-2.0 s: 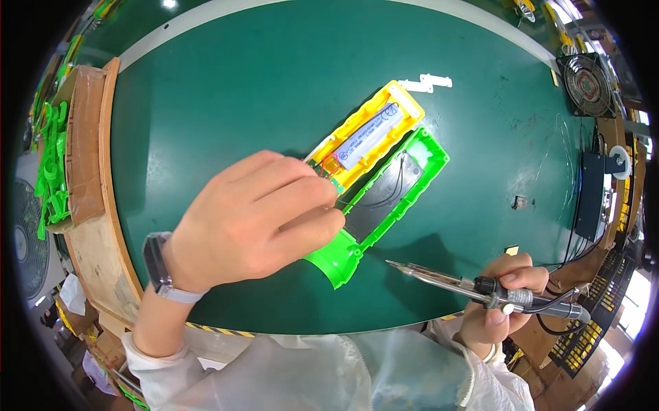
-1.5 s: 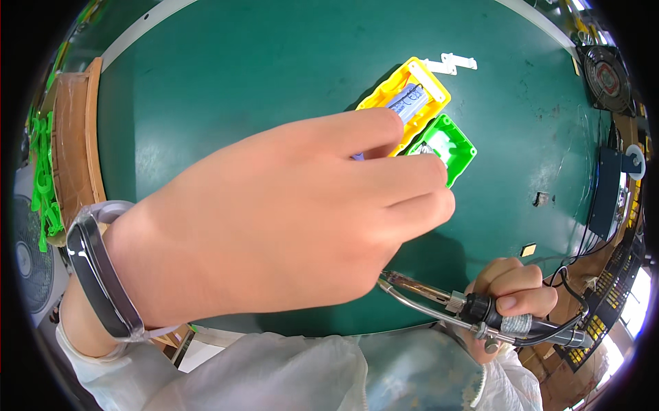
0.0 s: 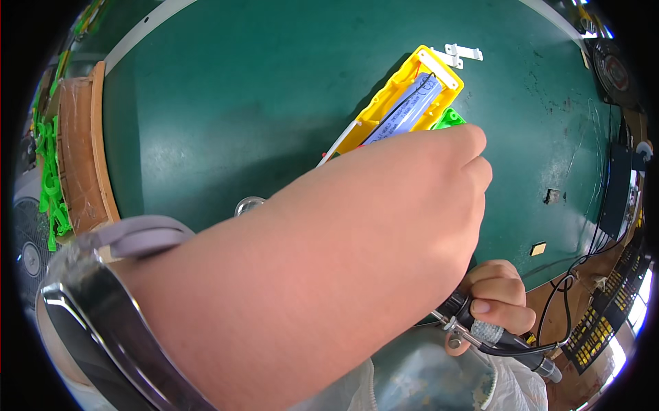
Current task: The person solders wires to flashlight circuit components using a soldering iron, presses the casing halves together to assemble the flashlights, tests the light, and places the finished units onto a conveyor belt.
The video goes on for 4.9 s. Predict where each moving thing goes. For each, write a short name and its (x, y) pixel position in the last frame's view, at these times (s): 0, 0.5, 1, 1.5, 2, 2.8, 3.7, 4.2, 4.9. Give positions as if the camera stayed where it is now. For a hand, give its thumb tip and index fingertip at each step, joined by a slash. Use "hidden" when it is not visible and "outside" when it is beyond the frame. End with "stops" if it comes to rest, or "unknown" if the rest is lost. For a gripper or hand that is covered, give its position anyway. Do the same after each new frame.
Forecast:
soldering iron: (465, 312) (467, 311) (465, 316) (464, 315) (474, 318) (484, 330) (467, 318) stops
short red wire: hidden hidden (356, 201) (379, 204) hidden hidden hidden hidden hidden
left hand: (371, 225)/(387, 221) (387, 220)/(413, 209) (320, 237)/(346, 222) (360, 231)/(376, 218) (364, 242)/(388, 227) (379, 254)/(388, 243) (367, 242)/(367, 246) (377, 249)/(373, 260) (389, 252)/(389, 253)
right hand: (425, 331)/(469, 308) (428, 328)/(467, 307) (431, 342)/(472, 314) (429, 349)/(477, 314) (438, 363)/(493, 319) (449, 365)/(505, 334) (434, 348)/(472, 315) (425, 345)/(472, 312) (425, 342)/(473, 311)

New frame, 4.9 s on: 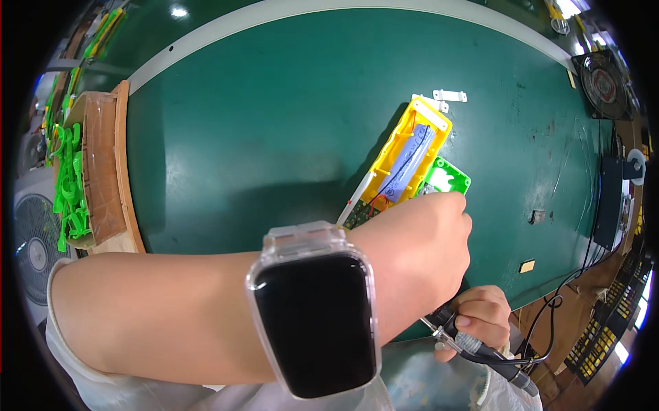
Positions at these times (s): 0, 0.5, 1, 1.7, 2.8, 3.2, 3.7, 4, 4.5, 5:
soldering iron: (451, 327) (454, 324) (454, 324) (453, 324) (459, 324) (460, 324) (458, 324) (457, 325) (456, 321) (467, 322)
left hand: (384, 270)/(384, 271) (387, 272)/(386, 271) (389, 272)/(387, 270) (392, 266)/(388, 263) (389, 261)/(387, 259) (400, 266)/(395, 260) (382, 269)/(380, 266) (378, 266)/(376, 262) (390, 267)/(386, 262) (397, 262)/(390, 257)
right hand: (417, 351)/(459, 321) (424, 344)/(461, 317) (425, 342)/(459, 318) (427, 342)/(464, 319) (427, 347)/(465, 320) (427, 351)/(467, 320) (430, 346)/(463, 320) (431, 340)/(462, 318) (428, 334)/(461, 312) (427, 327)/(465, 305)

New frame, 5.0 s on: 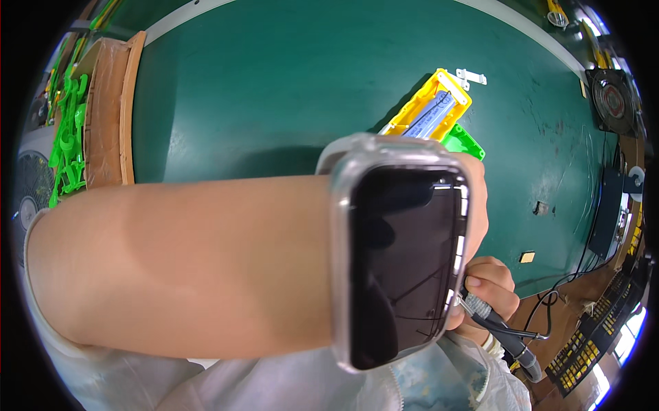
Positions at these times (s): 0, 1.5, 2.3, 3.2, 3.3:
soldering iron: (471, 301) (497, 318) stops
left hand: (407, 230)/(400, 223) (411, 214)/(409, 206) (415, 216)/(414, 206) stops

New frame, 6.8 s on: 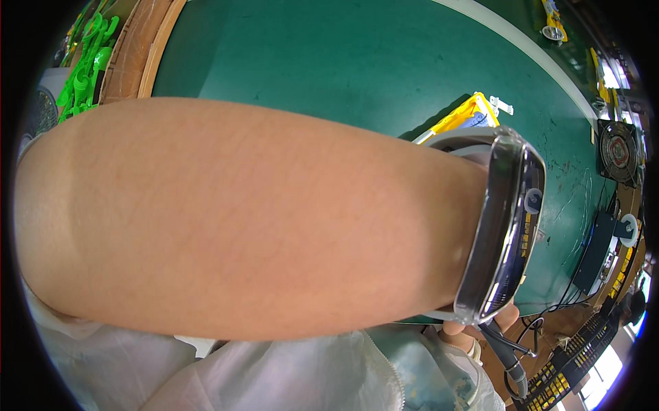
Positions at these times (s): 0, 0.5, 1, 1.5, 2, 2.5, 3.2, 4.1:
soldering iron: (490, 329) (490, 329) (487, 325) (484, 322) (481, 319) (472, 311) (479, 316) (472, 306)

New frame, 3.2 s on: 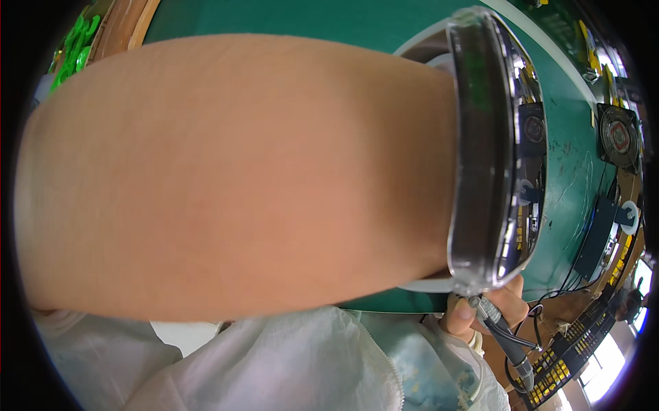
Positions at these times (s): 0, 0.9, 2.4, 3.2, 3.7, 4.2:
soldering iron: (482, 305) (474, 295) (475, 300) (466, 277) stops
left hand: (408, 184)/(409, 182) (393, 184)/(394, 181) (348, 235)/(346, 212) (367, 212)/(360, 202) unknown
right hand: (443, 301)/(485, 286) (444, 300)/(483, 280) (452, 314)/(495, 296) (437, 288)/(485, 272) (437, 299)/(484, 270) (438, 286)/(482, 274)

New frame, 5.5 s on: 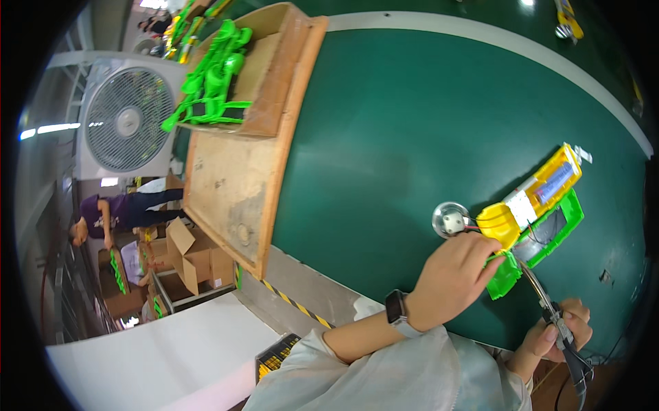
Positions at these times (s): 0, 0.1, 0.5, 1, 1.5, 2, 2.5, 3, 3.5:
soldering iron: (554, 316) (555, 318) (596, 345) (586, 342) (576, 349) (551, 328) (552, 324) (552, 327) (547, 326)
left hand: (499, 260)/(497, 245) (497, 259)/(495, 243) (485, 265)/(487, 248) (479, 273)/(482, 252) (478, 279)/(484, 252) (480, 273)/(487, 250) (496, 262)/(501, 236) (528, 239)/(532, 236) (538, 246)/(537, 242)
right hand: (551, 332)/(569, 318) (551, 335)/(570, 318) (594, 365)/(600, 354) (578, 360)/(593, 351) (569, 370)/(583, 354) (528, 357)/(563, 335) (533, 355)/(566, 330) (532, 339)/(565, 328) (518, 335)/(557, 323)

